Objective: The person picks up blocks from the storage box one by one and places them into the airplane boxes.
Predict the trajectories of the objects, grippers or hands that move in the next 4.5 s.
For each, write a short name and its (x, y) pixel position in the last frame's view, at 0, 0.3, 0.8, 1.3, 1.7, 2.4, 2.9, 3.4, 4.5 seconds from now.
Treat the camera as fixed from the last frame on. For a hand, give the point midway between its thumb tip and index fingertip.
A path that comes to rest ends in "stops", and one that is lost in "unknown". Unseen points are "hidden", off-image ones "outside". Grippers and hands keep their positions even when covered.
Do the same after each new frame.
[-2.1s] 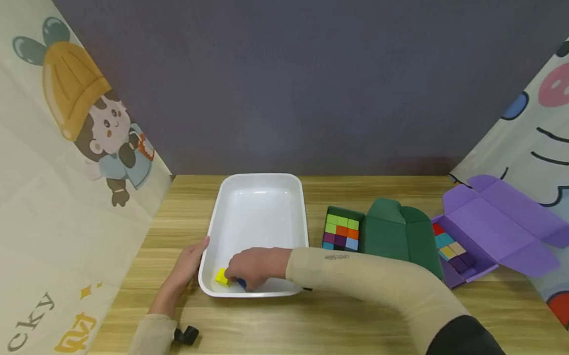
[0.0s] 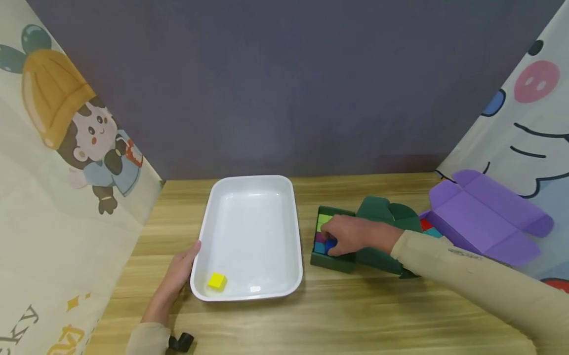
right hand: (331, 250) (331, 251) (332, 252) (332, 253) (335, 254) (327, 249) (300, 242) (257, 260) (215, 293)

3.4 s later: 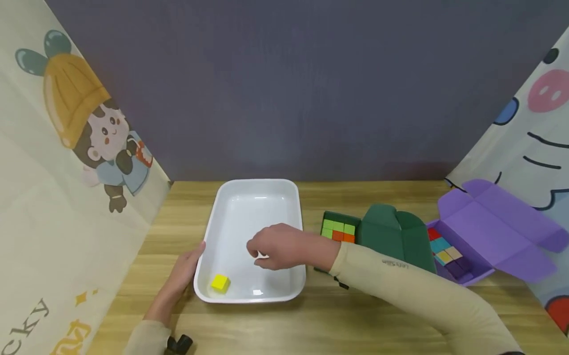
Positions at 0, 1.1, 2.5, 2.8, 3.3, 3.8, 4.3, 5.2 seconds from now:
yellow block: (220, 283) (216, 285) (254, 257) (284, 242) (327, 235) (348, 254) stops
right hand: (260, 263) (218, 294) (256, 264) (284, 251) (325, 243) (349, 259) (349, 264) (351, 264)

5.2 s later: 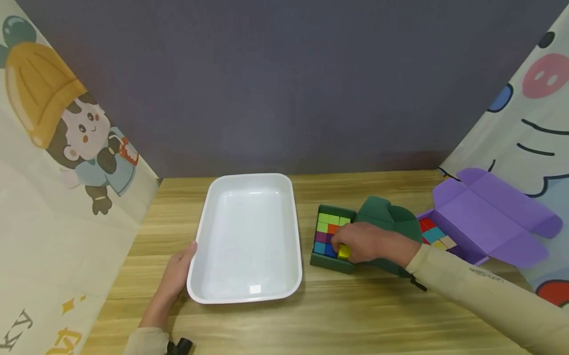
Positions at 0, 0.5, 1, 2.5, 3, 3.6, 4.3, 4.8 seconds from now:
yellow block: (344, 252) (343, 252) (342, 254) (340, 254) (341, 256) (341, 256) (347, 247) (350, 242)
green cardboard airplane box: (360, 237) (360, 237) (360, 237) (360, 237) (360, 237) (360, 237) (361, 235) (357, 225)
right hand: (348, 259) (347, 257) (349, 255) (349, 251) (344, 249) (330, 266) (319, 257) (327, 251)

